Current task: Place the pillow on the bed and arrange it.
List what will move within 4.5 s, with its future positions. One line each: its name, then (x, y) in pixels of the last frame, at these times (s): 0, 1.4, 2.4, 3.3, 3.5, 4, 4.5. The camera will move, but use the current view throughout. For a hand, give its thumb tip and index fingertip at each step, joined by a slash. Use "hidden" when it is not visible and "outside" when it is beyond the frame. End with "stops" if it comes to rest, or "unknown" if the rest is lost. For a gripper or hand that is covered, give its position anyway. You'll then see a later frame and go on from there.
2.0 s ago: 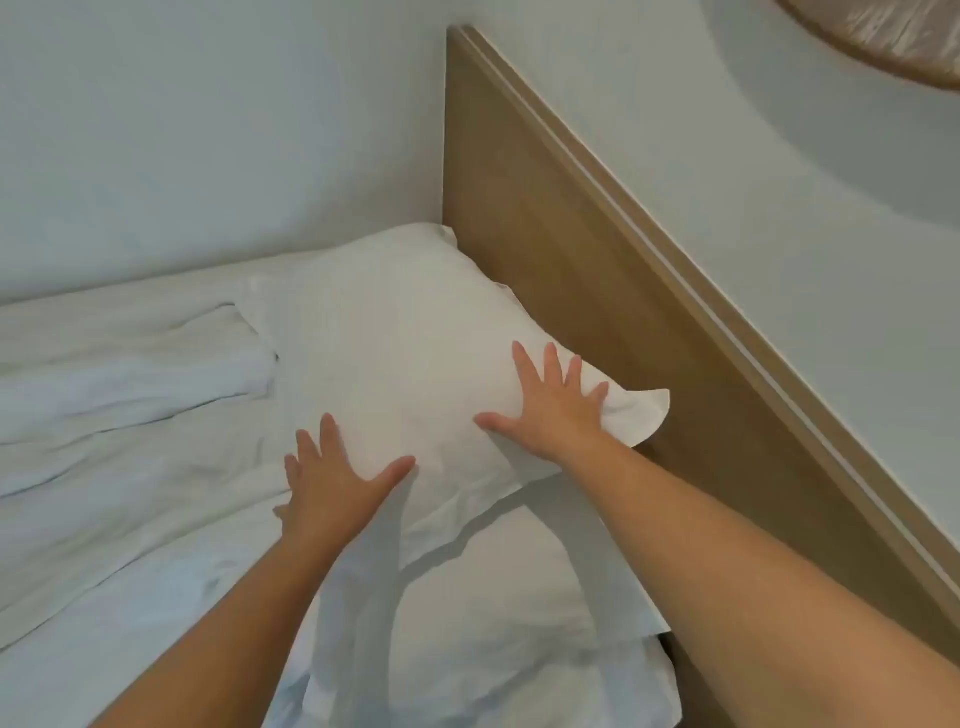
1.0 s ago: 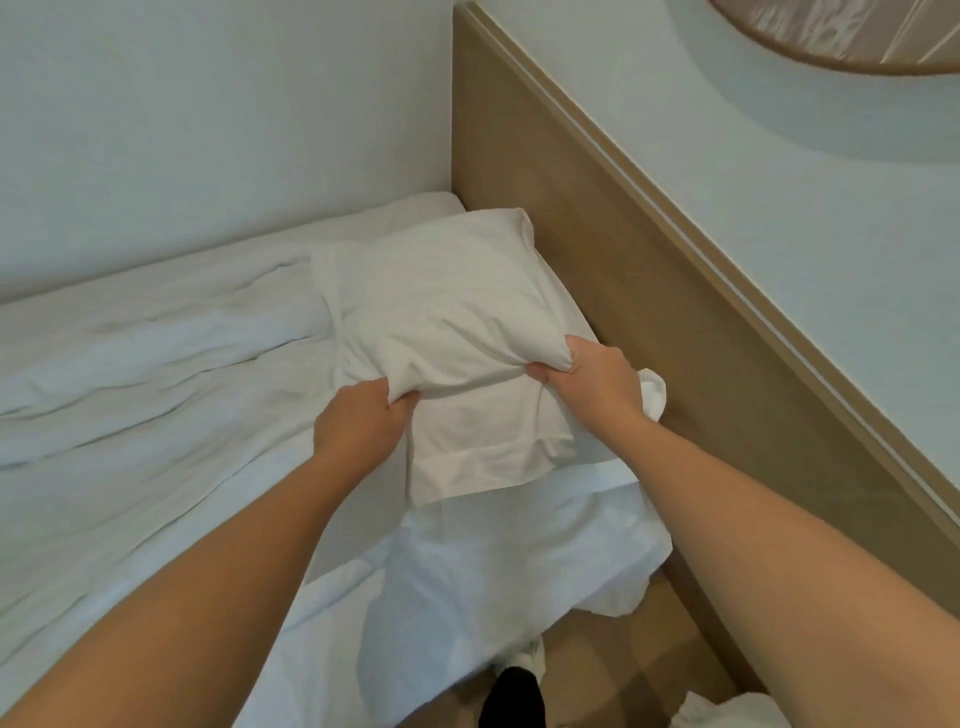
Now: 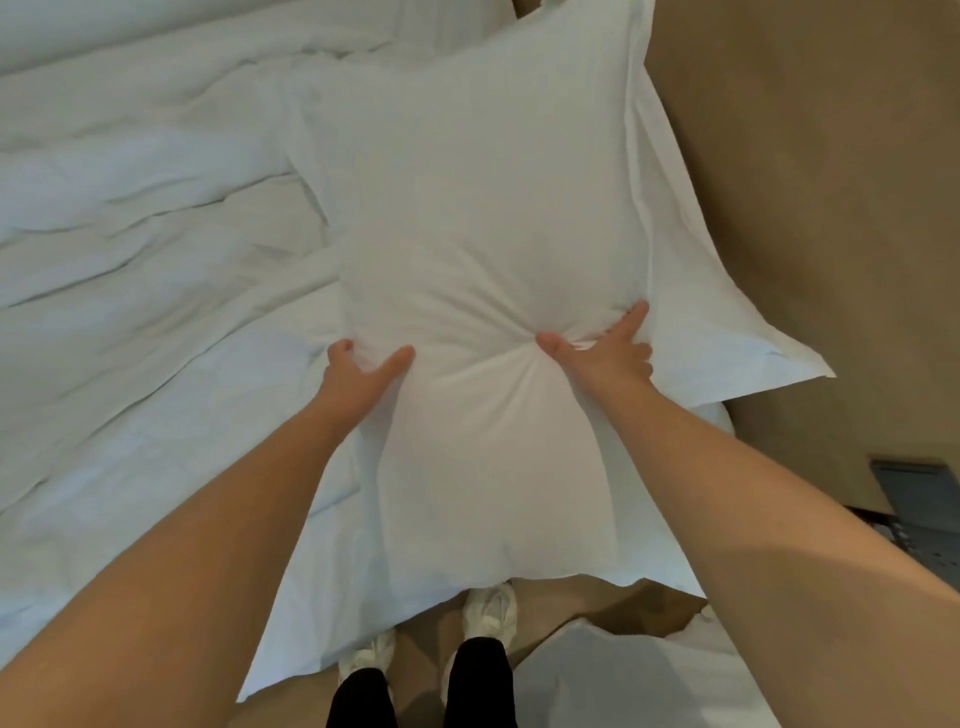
white pillow: (487, 308) outside outside stops
white pillow: (705, 308) (705, 308) (705, 308) (705, 308) (705, 308) (705, 308) (558, 261)
left hand: (413, 346)/(350, 344) outside/(388, 713) unknown
right hand: (533, 334)/(645, 304) outside unknown

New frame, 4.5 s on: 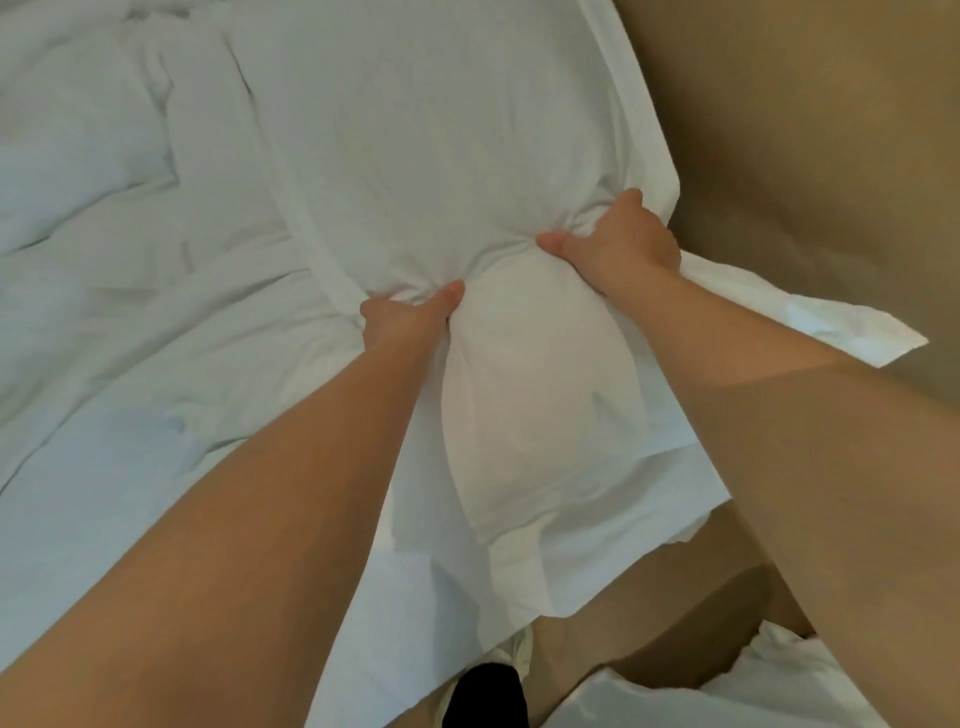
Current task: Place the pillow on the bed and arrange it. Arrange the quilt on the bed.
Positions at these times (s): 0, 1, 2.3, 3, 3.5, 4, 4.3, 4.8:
white pillow: (487, 255) outside outside outside hidden hidden hidden hidden
white quilt: (135, 300) (135, 300) (135, 300) (135, 300) (135, 300) (387, 338) (402, 302) (374, 325)

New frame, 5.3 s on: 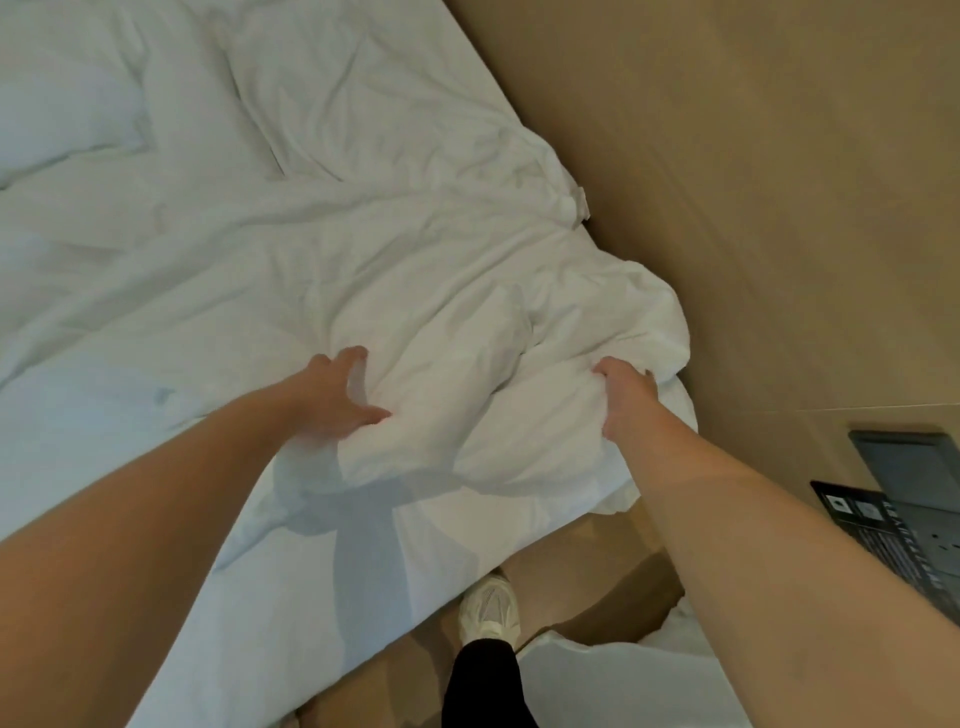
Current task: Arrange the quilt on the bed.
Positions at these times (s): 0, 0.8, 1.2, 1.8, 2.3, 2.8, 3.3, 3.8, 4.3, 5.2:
white quilt: (307, 263) (215, 232) (140, 127) (208, 229) (244, 281) (225, 252) (231, 185) (212, 141) (261, 139) (212, 101)
left hand: (387, 414)/(360, 353) (316, 352)/(317, 337) (281, 307)/(303, 274) (329, 430)/(328, 378) (301, 324)/(234, 242) (257, 216)/(247, 195) (325, 208)/(293, 175) (309, 167)/(289, 158) (264, 150)/(228, 114) (246, 113)/(204, 78)
right hand: (586, 360)/(613, 363) (617, 215)/(624, 181) outside (563, 308)/(555, 261) (447, 251)/(431, 200) (409, 171)/(432, 138) (441, 186)/(453, 158) outside (419, 77)/(410, 47) (324, 49)/(342, 12)

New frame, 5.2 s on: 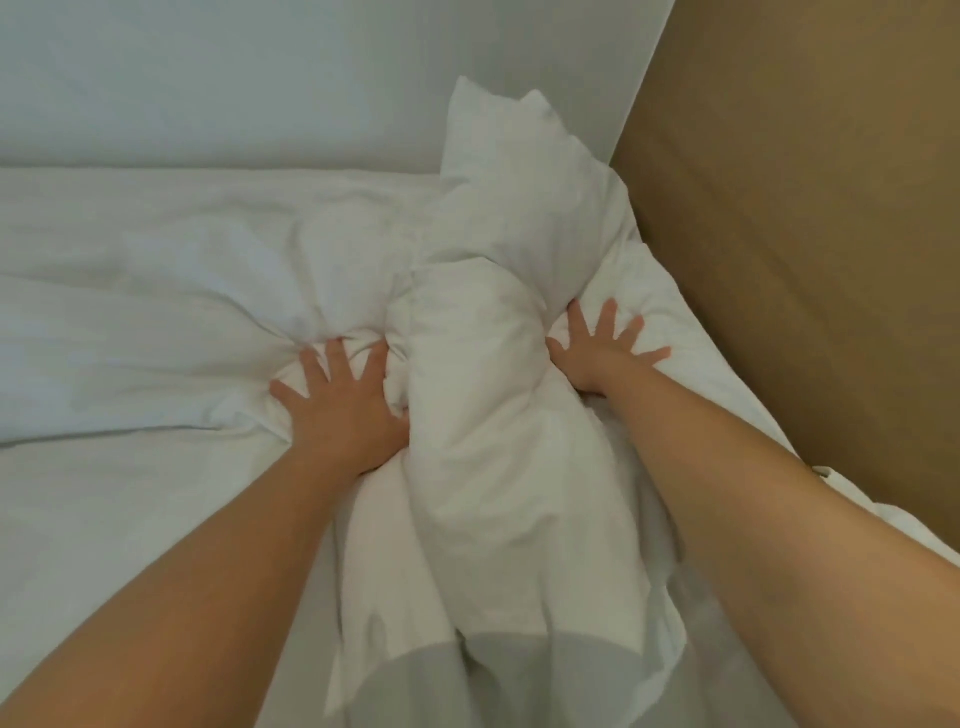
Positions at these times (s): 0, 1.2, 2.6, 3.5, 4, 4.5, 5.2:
white quilt: (375, 375) hidden hidden hidden (115, 537) (115, 537) hidden
right hand: (542, 337)/(575, 302) outside outside unknown

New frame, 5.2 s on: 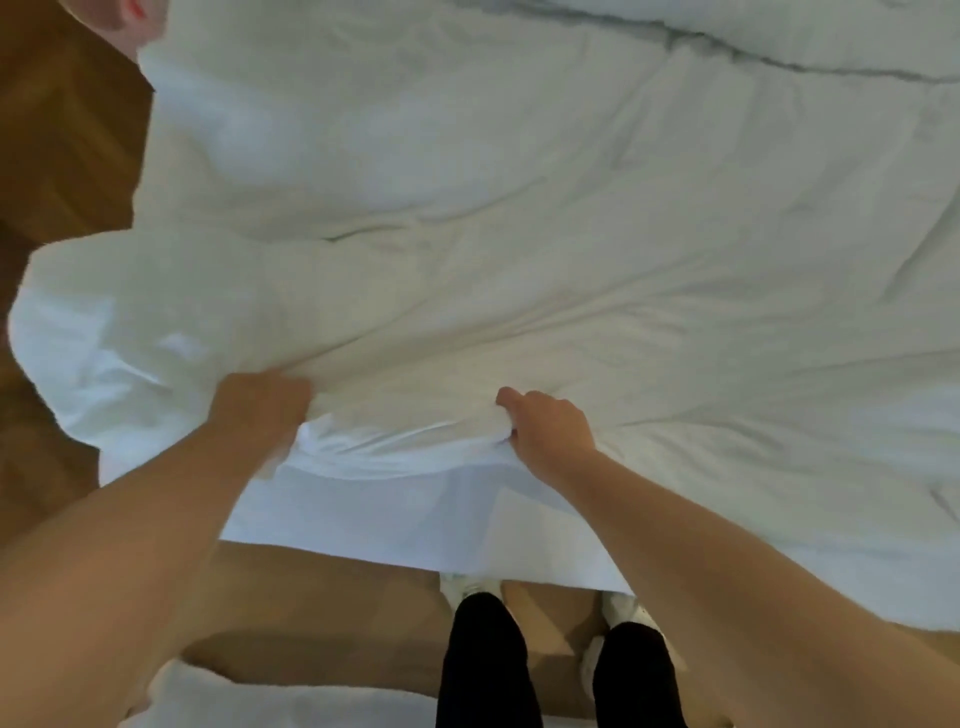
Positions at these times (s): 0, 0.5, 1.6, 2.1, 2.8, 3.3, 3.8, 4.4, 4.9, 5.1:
white quilt: (555, 255) (578, 202) (563, 118) (530, 158) (548, 204) (477, 176) (448, 145) (471, 110) (443, 167) (406, 176)
left hand: (283, 423)/(306, 393) (302, 311)/(307, 318) (307, 234)/(320, 160) (269, 253)/(295, 256) (240, 233)/(258, 192) (262, 169)/(206, 146) (172, 152)/(132, 144) (225, 141)/(192, 84) (101, 325)/(102, 329) (130, 274)/(100, 278)
right hand: (514, 420)/(498, 399) (523, 349)/(538, 322) (460, 274)/(491, 192) (493, 289)/(484, 288) (459, 291)/(461, 232) (418, 247)/(437, 247) (396, 216)/(415, 216) (442, 150)/(452, 73) (389, 320)/(409, 265) (326, 316)/(343, 253)

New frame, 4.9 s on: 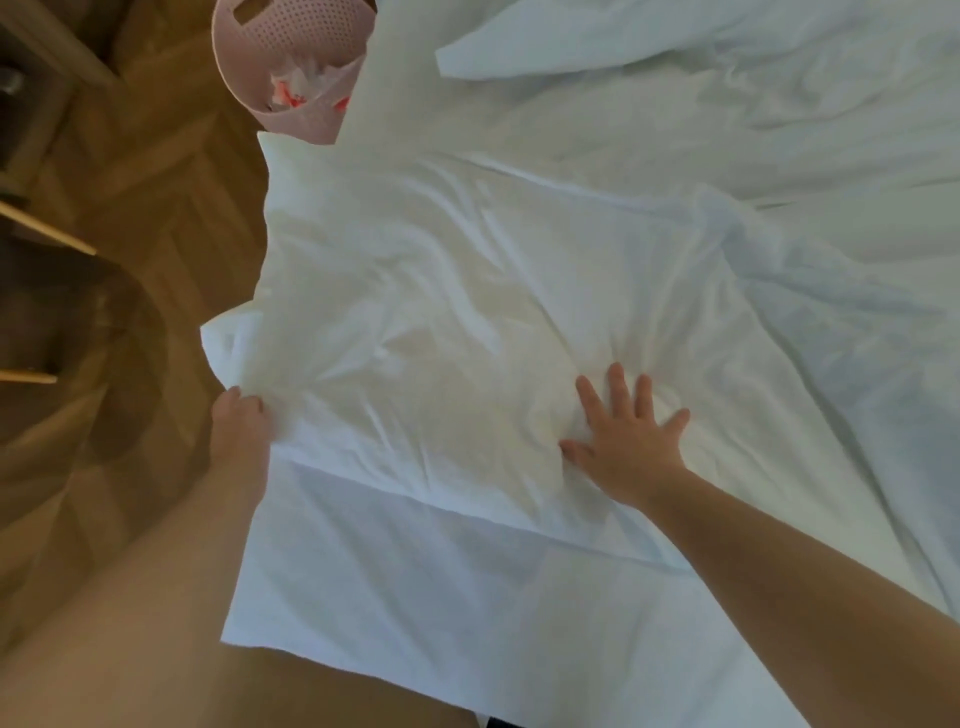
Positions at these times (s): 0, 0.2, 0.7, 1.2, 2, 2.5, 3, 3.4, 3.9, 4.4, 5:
white quilt: (660, 285) (629, 294) (628, 269) (674, 283) outside outside outside outside outside outside outside
left hand: (255, 410)/(249, 411) (303, 364)/(261, 360) (178, 356)/(146, 381) (419, 411)/(387, 346) outside/(957, 373) outside outside outside outside outside outside
right hand: (563, 435)/(585, 374) (504, 428)/(525, 359) (456, 428)/(466, 364) (553, 448)/(561, 396) outside outside outside outside outside outside outside

